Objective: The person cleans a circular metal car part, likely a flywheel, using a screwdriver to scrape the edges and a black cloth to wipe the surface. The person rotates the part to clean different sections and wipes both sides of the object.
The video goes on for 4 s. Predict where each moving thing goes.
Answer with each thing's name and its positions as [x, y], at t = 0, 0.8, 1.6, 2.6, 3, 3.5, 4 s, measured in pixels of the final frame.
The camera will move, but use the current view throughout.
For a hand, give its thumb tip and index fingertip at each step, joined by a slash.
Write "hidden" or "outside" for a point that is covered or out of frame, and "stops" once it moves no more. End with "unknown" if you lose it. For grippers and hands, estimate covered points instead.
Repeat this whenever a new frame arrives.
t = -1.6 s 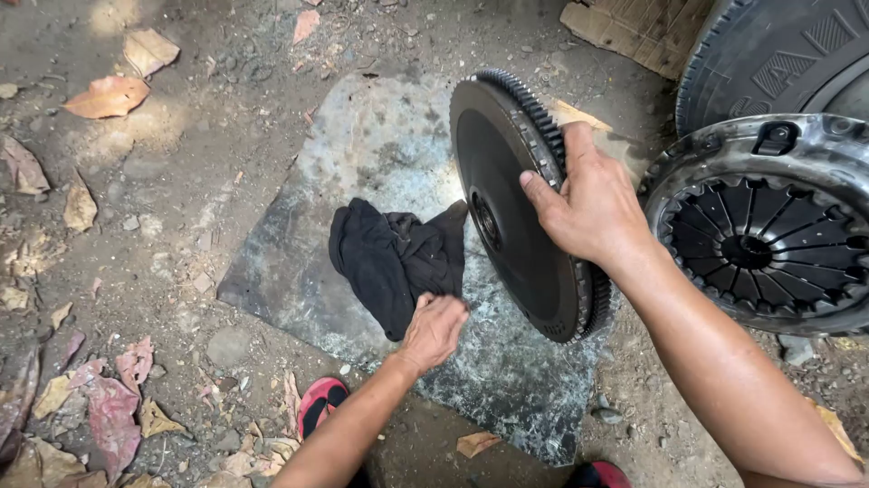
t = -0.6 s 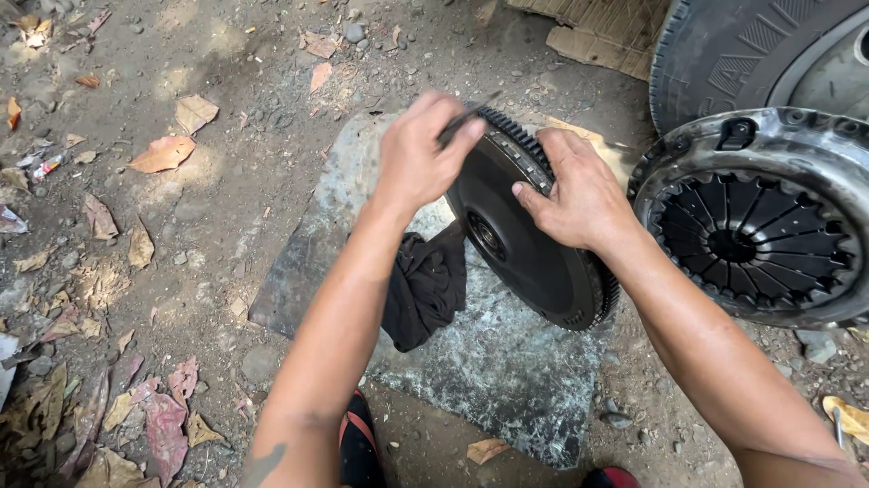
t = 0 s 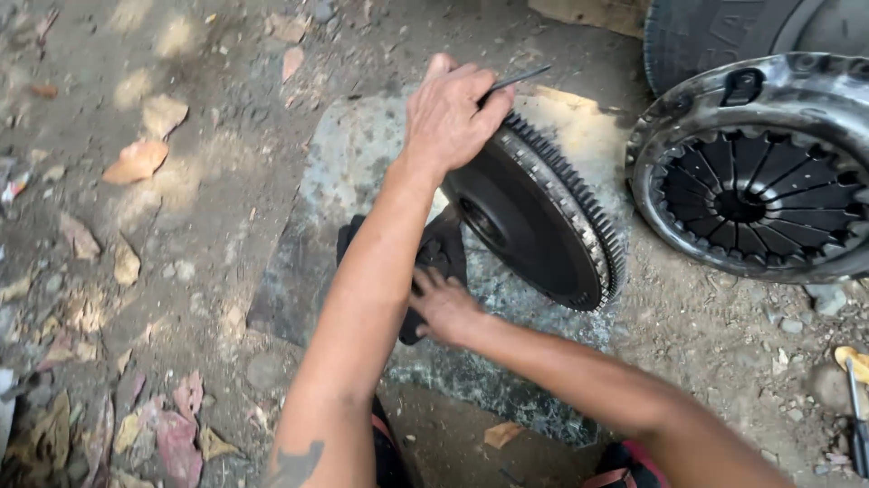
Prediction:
toothed metal flywheel: [527, 214] [513, 201] [513, 211] [520, 196] [510, 195] [510, 195] [512, 205]
black-handled screwdriver: [486, 89] [467, 88] hidden hidden [420, 322] [406, 286] [375, 209]
black cloth: [424, 268] [436, 316] [481, 324] stops
left hand: [507, 91]/[485, 106] [486, 94]/[470, 108] [444, 140]/[428, 155] [442, 339]/[432, 340] [427, 322]/[421, 323] [431, 325]/[423, 328] [440, 194]/[420, 211]
right hand: [424, 334]/[405, 283] [422, 289]/[431, 271] [531, 225]/[528, 166] [548, 195]/[559, 159] [540, 205]/[559, 154] [542, 197]/[551, 165] [533, 212]/[555, 156]

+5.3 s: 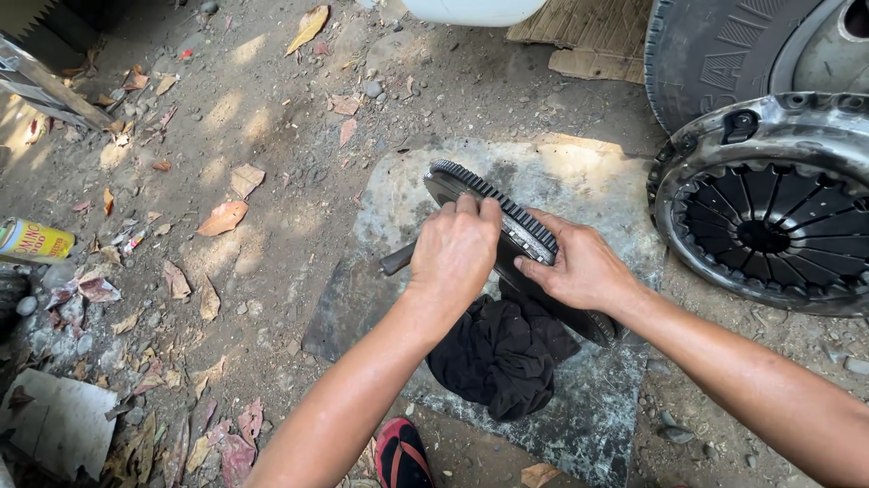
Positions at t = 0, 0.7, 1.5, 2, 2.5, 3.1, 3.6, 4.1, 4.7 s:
black-handled screwdriver: [434, 244] [430, 238] [441, 248] [443, 230] [450, 244] [455, 241] [422, 237] [445, 251] [429, 229]
left hand: [478, 218]/[479, 212] [485, 225]/[486, 219] [489, 221]/[486, 213] [492, 206]/[493, 201] [488, 218]/[493, 201] [492, 211]/[495, 197] [480, 218]/[483, 212] [487, 225]/[487, 207] [487, 210]/[484, 211]

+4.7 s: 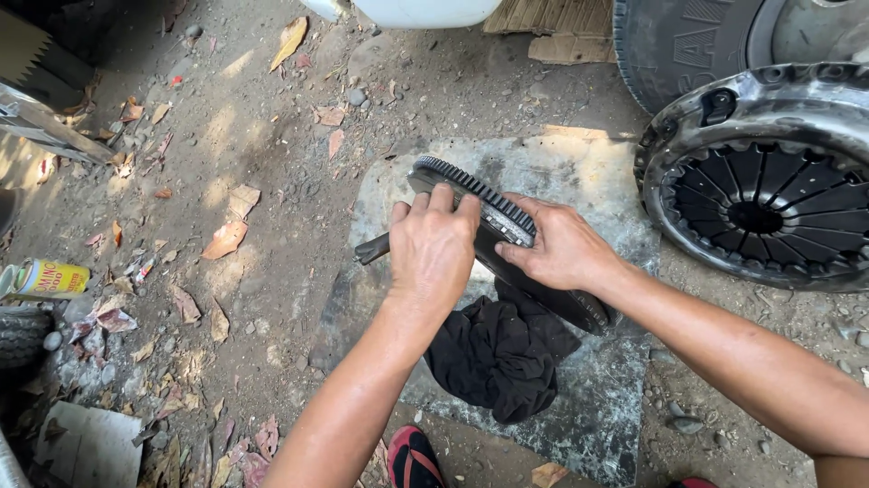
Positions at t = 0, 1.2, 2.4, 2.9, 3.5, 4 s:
black-handled screwdriver: [411, 233] [442, 248] [442, 227] [443, 238] [421, 234] [442, 252]
left hand: [468, 208]/[465, 208] [484, 222]/[488, 199] [487, 206]/[494, 192] [485, 212]/[490, 204] [457, 199]/[472, 192] [478, 225]/[483, 208]
right hand: [503, 254]/[505, 199] [513, 246]/[522, 192] [508, 249]/[519, 193] [506, 256]/[519, 197] stops

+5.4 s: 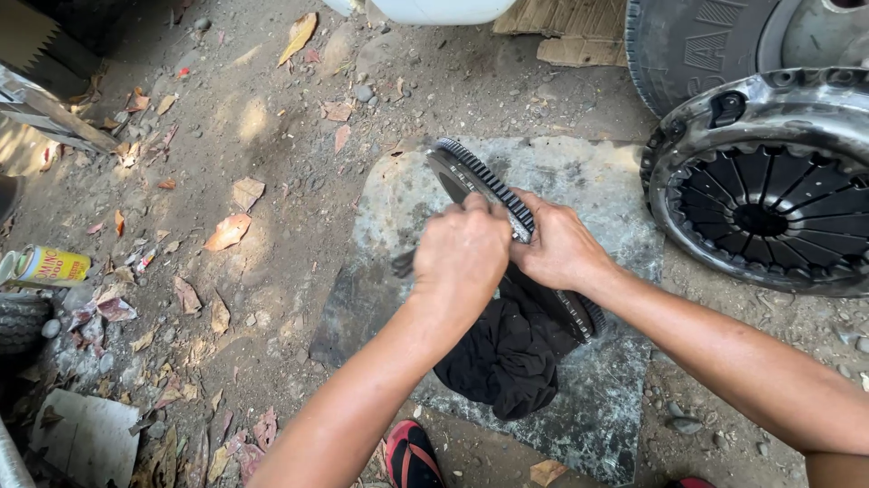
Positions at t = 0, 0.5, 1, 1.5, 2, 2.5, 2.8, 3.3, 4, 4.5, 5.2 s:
toothed metal flywheel: [516, 235] [517, 236] [514, 236] [517, 233] [511, 236] [510, 233] [506, 233] [506, 244] [513, 255] [509, 247] [508, 237]
black-handled screwdriver: [443, 247] [447, 255] [443, 262] [457, 259] [438, 268] hidden hidden hidden [474, 351] [354, 229] [396, 178]
left hand: [489, 222]/[482, 209] [492, 235]/[490, 220] [498, 244]/[490, 224] [513, 237]/[499, 210] [482, 245]/[483, 236] [476, 341]/[471, 340] [490, 380]/[486, 370] [487, 372]/[483, 374] [478, 354]/[473, 360] [398, 223]/[376, 248] [424, 192]/[420, 192]
right hand: [510, 247]/[508, 195] [515, 246]/[520, 191] [507, 251]/[508, 205] [513, 246]/[511, 216] [504, 254]/[505, 205] [512, 250]/[511, 194] [523, 244]/[517, 190] [532, 244]/[523, 181] [550, 247]/[569, 215] [549, 238]/[569, 166] [519, 221]/[547, 172]

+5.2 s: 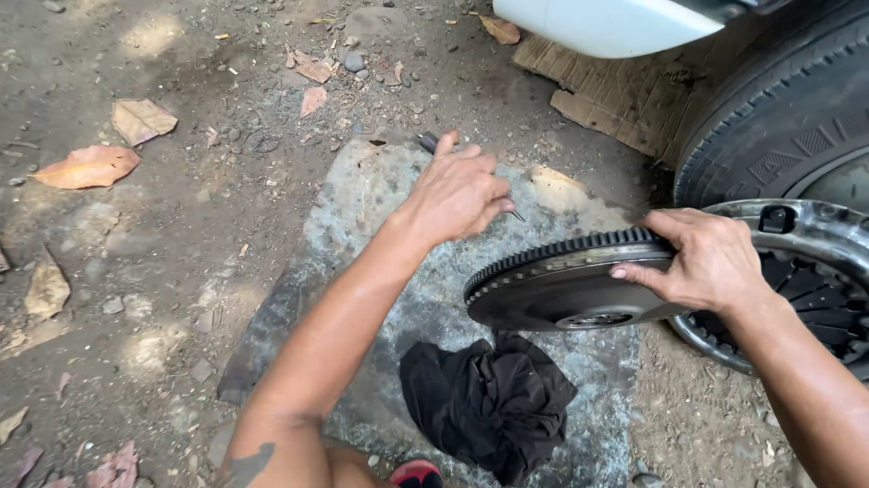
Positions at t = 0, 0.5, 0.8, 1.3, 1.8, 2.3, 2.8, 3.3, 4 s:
black-handled screwdriver: [470, 176] [507, 191] [501, 196] [501, 185] [507, 180] [507, 174] [520, 176] [518, 180] [508, 154]
left hand: [511, 207]/[496, 204] [540, 230]/[526, 224] [533, 235]/[510, 234] [533, 221]/[519, 224] [535, 225]/[516, 224] [520, 211]/[505, 210] [542, 228]/[524, 217] [536, 229]/[512, 225] [510, 179]/[501, 178]
right hand: [614, 272]/[648, 231] [624, 268]/[651, 219] [629, 268]/[651, 217] [629, 266]/[649, 214] [632, 262]/[651, 209] [632, 259]/[651, 206] [634, 265]/[654, 213] stops

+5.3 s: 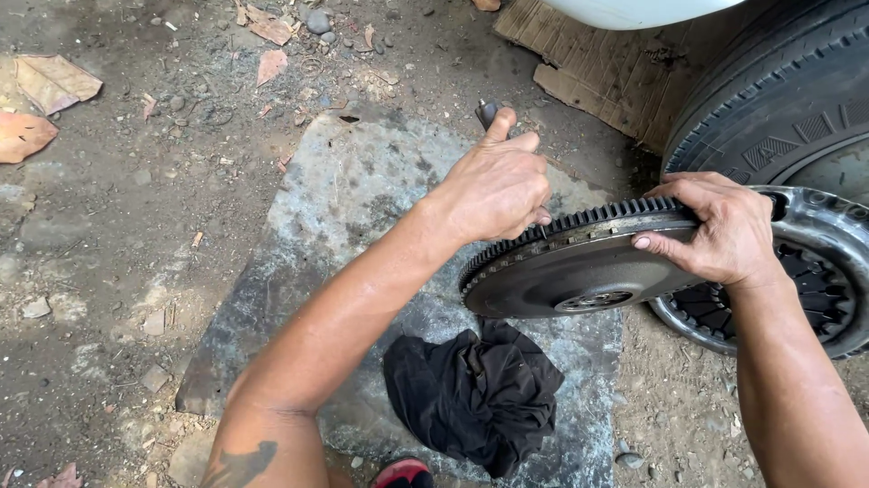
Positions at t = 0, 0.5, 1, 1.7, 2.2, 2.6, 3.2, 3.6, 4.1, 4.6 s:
black-handled screwdriver: [515, 169] [508, 142] [500, 165] [503, 168] [476, 148] [473, 127] [495, 185] [486, 167] [491, 185] [491, 189]
left hand: [543, 214]/[522, 209] [509, 173]/[495, 179] [534, 212]/[506, 211] [532, 217]/[510, 212] [476, 176]/[477, 190] [497, 163]/[483, 164] [527, 233]/[513, 224] [524, 211]/[502, 208] [517, 232]/[500, 228] [522, 235]/[495, 232]
right hand: [636, 248]/[657, 196] [638, 249]/[658, 197] [638, 252]/[657, 201] [635, 247]/[661, 196] [640, 254]/[663, 203] [639, 257]/[663, 204] [641, 261]/[662, 208] stops

